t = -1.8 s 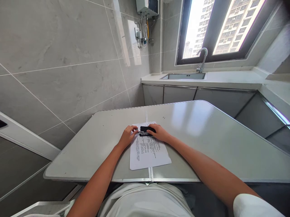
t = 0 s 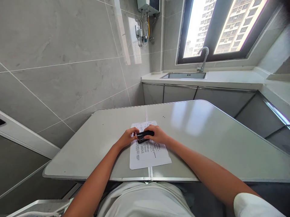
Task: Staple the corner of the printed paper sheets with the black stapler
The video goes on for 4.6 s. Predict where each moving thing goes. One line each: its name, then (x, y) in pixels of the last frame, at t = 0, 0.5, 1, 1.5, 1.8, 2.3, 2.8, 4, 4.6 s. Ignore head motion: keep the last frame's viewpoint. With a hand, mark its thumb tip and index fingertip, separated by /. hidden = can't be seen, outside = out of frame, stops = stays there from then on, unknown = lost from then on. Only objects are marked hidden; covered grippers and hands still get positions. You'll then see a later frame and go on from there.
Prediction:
black stapler: (145, 136) (164, 117) (162, 131) (158, 131) (158, 131) (158, 132) (157, 133) (161, 131) (144, 129)
left hand: (139, 137)/(139, 135) (141, 137)/(143, 133) (139, 136)/(141, 132) (140, 137)/(141, 133) (140, 137)/(141, 133) (140, 137)/(141, 133) (140, 138)/(141, 134) (140, 137)/(141, 133) (133, 130)/(137, 130)
right hand: (144, 137)/(144, 134) (164, 116)/(164, 115) (162, 134)/(158, 131) (158, 132)/(152, 129) (158, 134)/(151, 131) (158, 134)/(150, 130) (156, 137)/(148, 130) (163, 136)/(163, 133) (145, 132)/(148, 132)

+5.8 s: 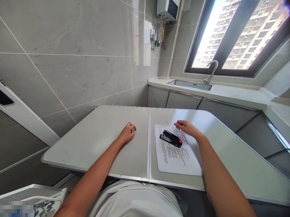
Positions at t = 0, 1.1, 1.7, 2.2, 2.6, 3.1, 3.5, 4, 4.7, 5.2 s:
black stapler: (171, 139) (158, 144) (134, 134) (129, 134) (129, 135) (127, 136) (129, 136) (143, 139) (143, 138) (146, 135)
printed paper sheets: (175, 151) (163, 159) (137, 145) (129, 144) (128, 147) (127, 146) (128, 147) (144, 151) stops
left hand: (134, 131)/(136, 131) (146, 137)/(149, 132) (124, 129)/(124, 124) (122, 128)/(119, 124) (124, 126)/(124, 126) (124, 124)/(122, 124) (122, 123)/(121, 121) (131, 132)/(134, 132) (134, 138)/(137, 137) (139, 140)/(138, 135)
right hand: (174, 125)/(175, 129) (148, 131)/(149, 122) (135, 124)/(134, 118) (139, 138)/(137, 132) (143, 136)/(142, 133) (141, 137)/(140, 132) (143, 138)/(140, 139) (157, 140)/(155, 142) (145, 142)/(142, 135) (149, 137)/(145, 132)

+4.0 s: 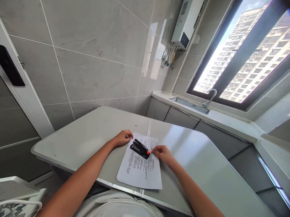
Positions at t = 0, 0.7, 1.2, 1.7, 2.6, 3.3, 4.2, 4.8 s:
black stapler: (140, 149) (141, 147) (144, 145) (145, 145) (148, 142) (148, 144) (145, 144) (146, 147)
left hand: (130, 139)/(133, 139) (132, 145)/(135, 145) (137, 149)/(137, 144) (137, 149)/(136, 145) (139, 140)/(140, 135) (135, 133)/(135, 134) (147, 150)/(150, 144) (135, 130)/(138, 128)
right hand: (154, 153)/(152, 154) (142, 152)/(141, 144) (147, 147)/(144, 142) (151, 146)/(152, 147) (150, 146)/(148, 140) (148, 147)/(149, 143) (147, 148)/(143, 146) (170, 139)/(168, 138)

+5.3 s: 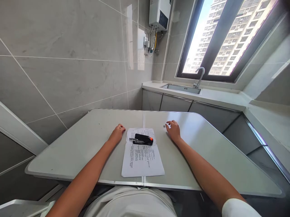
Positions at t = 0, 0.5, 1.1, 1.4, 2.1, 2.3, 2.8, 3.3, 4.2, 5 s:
black stapler: (143, 140) (143, 140) (143, 140) (143, 140) (143, 139) (143, 139) (143, 139) (143, 139) (143, 139) (137, 147)
left hand: (122, 130)/(126, 131) (123, 130)/(124, 132) (126, 128)/(126, 130) (128, 128)/(129, 130) (132, 138)/(133, 137) (132, 139)/(133, 138) (133, 140)/(134, 140) (132, 140)/(133, 143) (134, 140)/(135, 139) (136, 141)/(138, 140)
right hand: (166, 124)/(165, 124) (152, 127)/(152, 133) (163, 127)/(161, 127) (147, 135)/(145, 133) (144, 141)/(142, 138) (144, 141)/(143, 138) (143, 141)/(142, 138) (144, 141)/(143, 138) (144, 141)/(143, 139) (139, 149)/(139, 146)

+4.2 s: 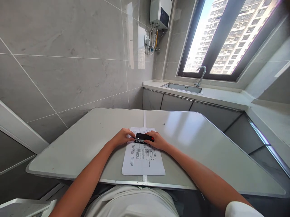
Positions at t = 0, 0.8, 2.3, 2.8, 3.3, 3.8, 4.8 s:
black stapler: (144, 138) (138, 146) (168, 139) (169, 143) (166, 139) (160, 140) (158, 142)
left hand: (135, 140)/(136, 138) (137, 140)/(139, 139) (137, 143)/(139, 136) (138, 142)/(139, 137) (143, 150)/(147, 139) (144, 152)/(152, 145) (144, 152)/(152, 150)
right hand: (145, 141)/(144, 138) (141, 148)/(140, 145) (170, 140)/(168, 138) (168, 146)/(161, 141) (165, 141)/(158, 136) (156, 145)/(152, 138) (154, 145)/(151, 143)

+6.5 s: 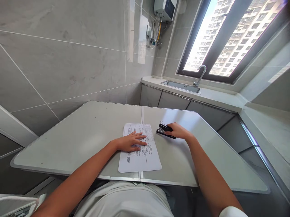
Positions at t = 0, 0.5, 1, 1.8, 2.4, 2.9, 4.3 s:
black stapler: (166, 131) (138, 132) (165, 137) (159, 138) (137, 134) (124, 132) (131, 135)
printed paper sheets: (139, 148) (138, 149) (168, 153) (160, 152) (137, 149) (121, 147) (130, 148)
left hand: (140, 150)/(147, 145) (124, 120)/(125, 126) (127, 121)/(127, 128) (135, 133)/(137, 134) (120, 122)/(122, 122) (113, 121)/(115, 122) (116, 120)/(116, 120)
right hand: (164, 133)/(168, 133) (139, 135)/(141, 135) (166, 140)/(168, 139) (147, 128)/(148, 119) (128, 126)/(127, 121) (122, 122)/(121, 119) (141, 128)/(141, 129)

